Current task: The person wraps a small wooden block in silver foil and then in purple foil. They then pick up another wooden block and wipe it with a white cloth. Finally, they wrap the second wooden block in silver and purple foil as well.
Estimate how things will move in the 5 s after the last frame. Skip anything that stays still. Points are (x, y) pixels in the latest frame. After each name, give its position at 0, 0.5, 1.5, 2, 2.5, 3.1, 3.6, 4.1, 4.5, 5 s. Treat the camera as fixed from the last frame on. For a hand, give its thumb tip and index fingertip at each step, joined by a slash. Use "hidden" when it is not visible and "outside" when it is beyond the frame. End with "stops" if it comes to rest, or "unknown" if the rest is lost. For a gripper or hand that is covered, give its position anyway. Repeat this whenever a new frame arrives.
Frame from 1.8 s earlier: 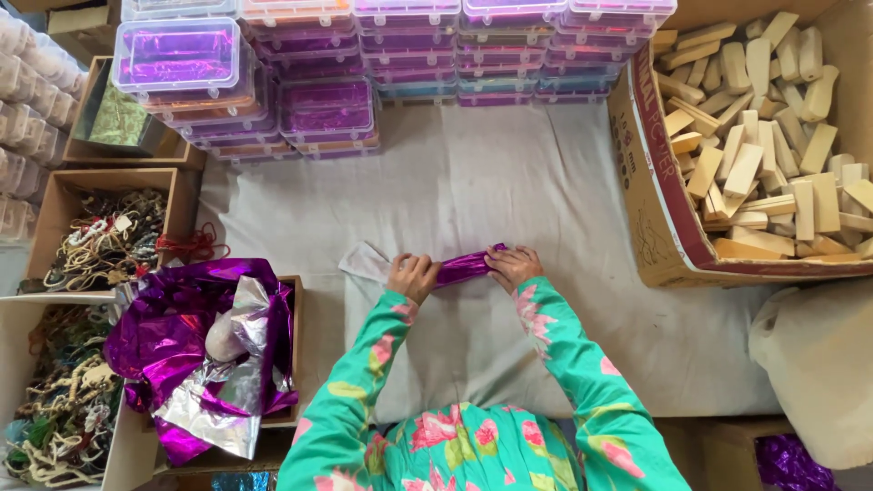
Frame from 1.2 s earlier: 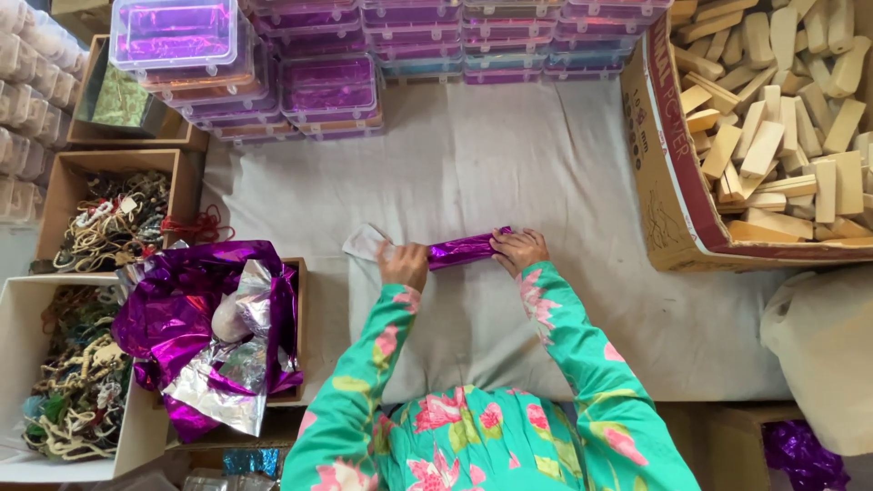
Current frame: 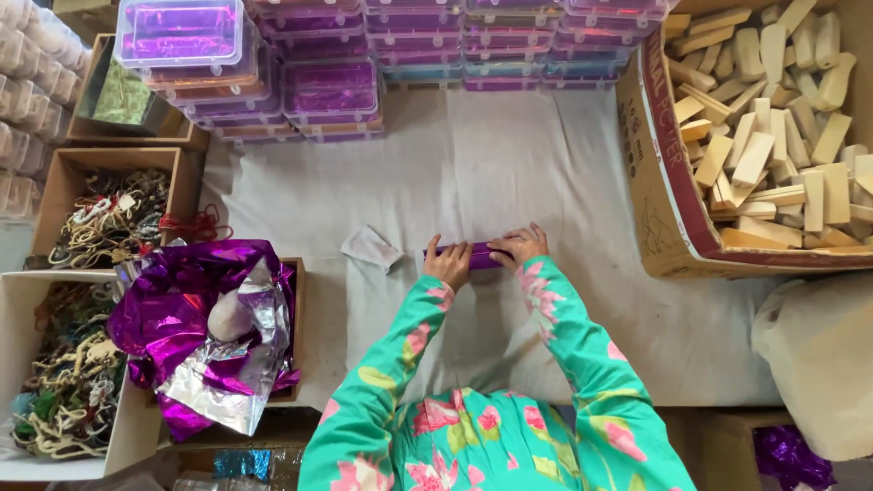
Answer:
purple foil-wrapped block: (477, 256) (473, 280) (449, 247) (412, 207) (405, 206) (400, 194) (390, 200) stops
small white cloth: (370, 250) (370, 250) (370, 250) (370, 250) (370, 250) (370, 250) (365, 265) (467, 281) (476, 289) (466, 302)
left hand: (465, 260)/(468, 244) (469, 290)/(467, 275) (445, 253)/(444, 246) (404, 221)/(396, 208) (394, 213)/(387, 189) (395, 194)/(384, 187) (371, 271)/(343, 257) (453, 288)/(438, 268) (463, 295)/(466, 289) (456, 294)/(458, 290)
right hand: (490, 257)/(488, 244) (505, 241)/(508, 233) (513, 263)/(516, 253) (505, 271)/(513, 254) (507, 267)/(514, 251) (506, 268)/(513, 251) (504, 271)/(511, 255) (472, 291)/(470, 283) (488, 281)/(488, 276) (483, 294)/(490, 270)

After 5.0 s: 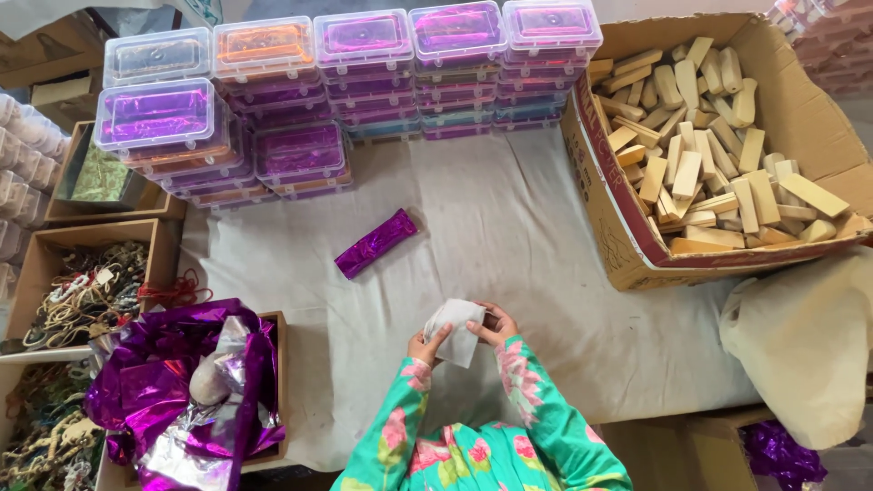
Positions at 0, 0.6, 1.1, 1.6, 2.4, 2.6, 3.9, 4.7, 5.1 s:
small white cloth: (454, 331) (465, 323) (463, 326) (470, 320) (472, 297) stops
left hand: (445, 326)/(447, 322) (459, 334)/(449, 311) (467, 343)/(466, 317) (465, 313)/(472, 312) (465, 298)/(470, 293) (464, 301)/(469, 295) (465, 303)/(470, 299) stops
right hand: (470, 323)/(475, 299) (482, 322)/(482, 313) (473, 338)/(473, 301) (481, 350)/(485, 309) (652, 201)/(650, 181) (637, 215)/(629, 190) (622, 209)/(619, 179) (624, 205)/(619, 191) (643, 211)/(651, 195)

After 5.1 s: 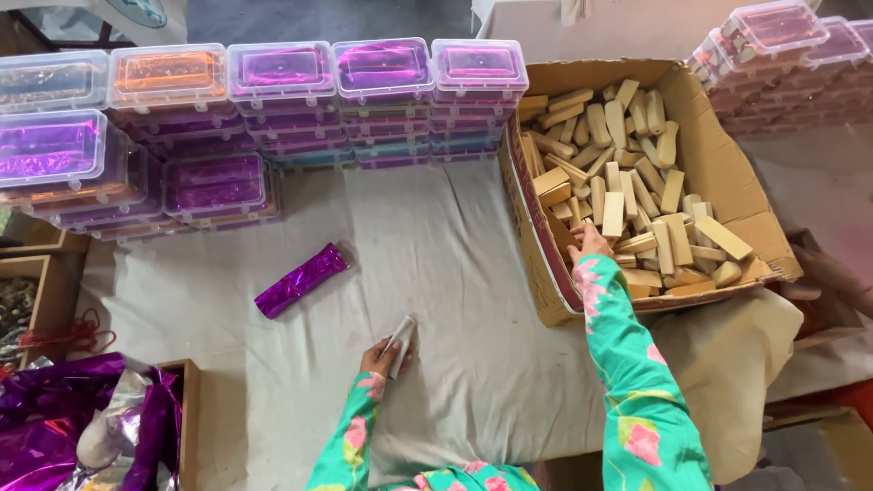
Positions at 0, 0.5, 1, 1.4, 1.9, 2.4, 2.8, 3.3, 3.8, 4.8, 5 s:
small white cloth: (401, 344) (399, 346) (400, 341) (399, 342) (398, 344) (402, 341) (412, 348) (401, 355) (392, 346) (384, 364) (390, 354)
rounded wooden block: hidden hidden hidden hidden hidden (586, 187) (434, 280) (411, 305) stops
left hand: (398, 343)/(404, 337) (396, 344)/(402, 338) (396, 340)/(402, 336) (395, 339)/(401, 336) (394, 341)/(401, 338) (400, 341)/(406, 336) (406, 350)/(413, 343) (399, 354)/(407, 351) (388, 343)/(395, 341) (387, 355)/(390, 364) (390, 347)/(394, 354)
right hand: (570, 248)/(577, 233) (607, 234)/(618, 220) (578, 206)/(609, 190) (567, 188)/(575, 187) (564, 191)/(576, 182) (595, 191)/(605, 189) (447, 299)/(445, 289) (490, 322)/(486, 312) (625, 249)/(652, 217) (618, 152)/(647, 138) (613, 155)/(632, 153)

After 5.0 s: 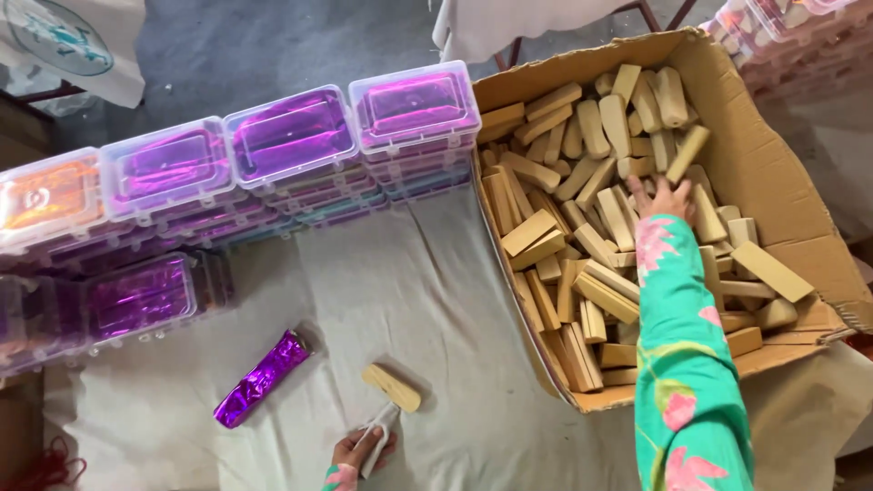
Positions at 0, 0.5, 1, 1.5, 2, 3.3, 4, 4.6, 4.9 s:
small white cloth: (378, 435) (375, 437) outside outside (400, 490) (371, 437) (351, 450) (379, 444) (369, 455)
rounded wooden block: (687, 154) (577, 188) (335, 426) (341, 443) (343, 439) (348, 451) (355, 445) (352, 449) (349, 453)
left hand: (376, 430)/(384, 432) (371, 428)/(382, 436) outside outside (343, 454)/(333, 431) (363, 457)/(331, 430) (358, 461)/(331, 432) (355, 462)/(327, 434) (354, 465)/(325, 438)
right hand: (623, 182)/(650, 173) (563, 229)/(573, 214) (358, 482)/(360, 436) outside/(339, 468) (410, 473)/(406, 456) (372, 457)/(350, 437) (367, 465)/(360, 448) (389, 446)/(383, 427) (378, 460)/(369, 431)

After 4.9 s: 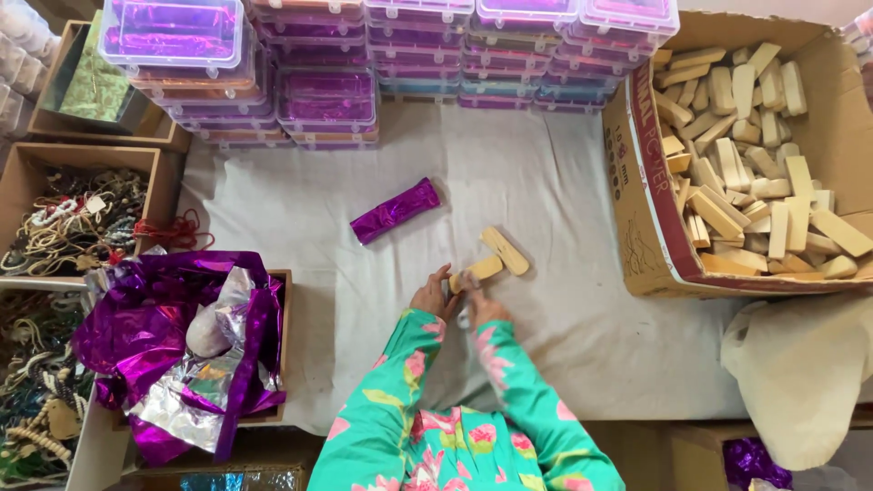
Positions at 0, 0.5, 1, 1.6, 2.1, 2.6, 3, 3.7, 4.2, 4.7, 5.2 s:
small white cloth: (467, 296) (456, 297) (474, 290) (460, 295) (481, 284) (479, 282) (489, 272) (471, 283) (470, 284) (470, 282) (463, 290)
right hand: (474, 302)/(471, 276) (466, 306)/(463, 281) (478, 298)/(473, 271) (462, 314)/(452, 296) (487, 292)/(485, 263) (486, 291)/(479, 267) (492, 283)/(484, 265) (481, 296)/(474, 275) (481, 293)/(473, 269) (484, 291)/(475, 267) (478, 296)/(470, 272)

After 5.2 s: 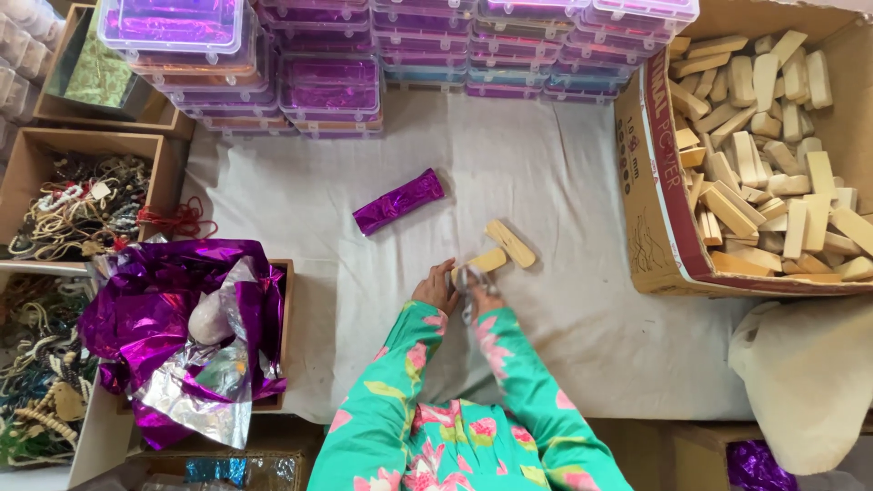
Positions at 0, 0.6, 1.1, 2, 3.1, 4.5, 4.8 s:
small white cloth: (467, 288) (484, 274) (499, 266) (461, 279) (500, 290) (472, 274) (465, 282)
right hand: (482, 294)/(474, 269) (496, 287)/(485, 261) (495, 280)/(485, 251) (484, 300)/(464, 267) (501, 296)/(491, 271) (482, 286)/(467, 267) (479, 297)/(470, 268)

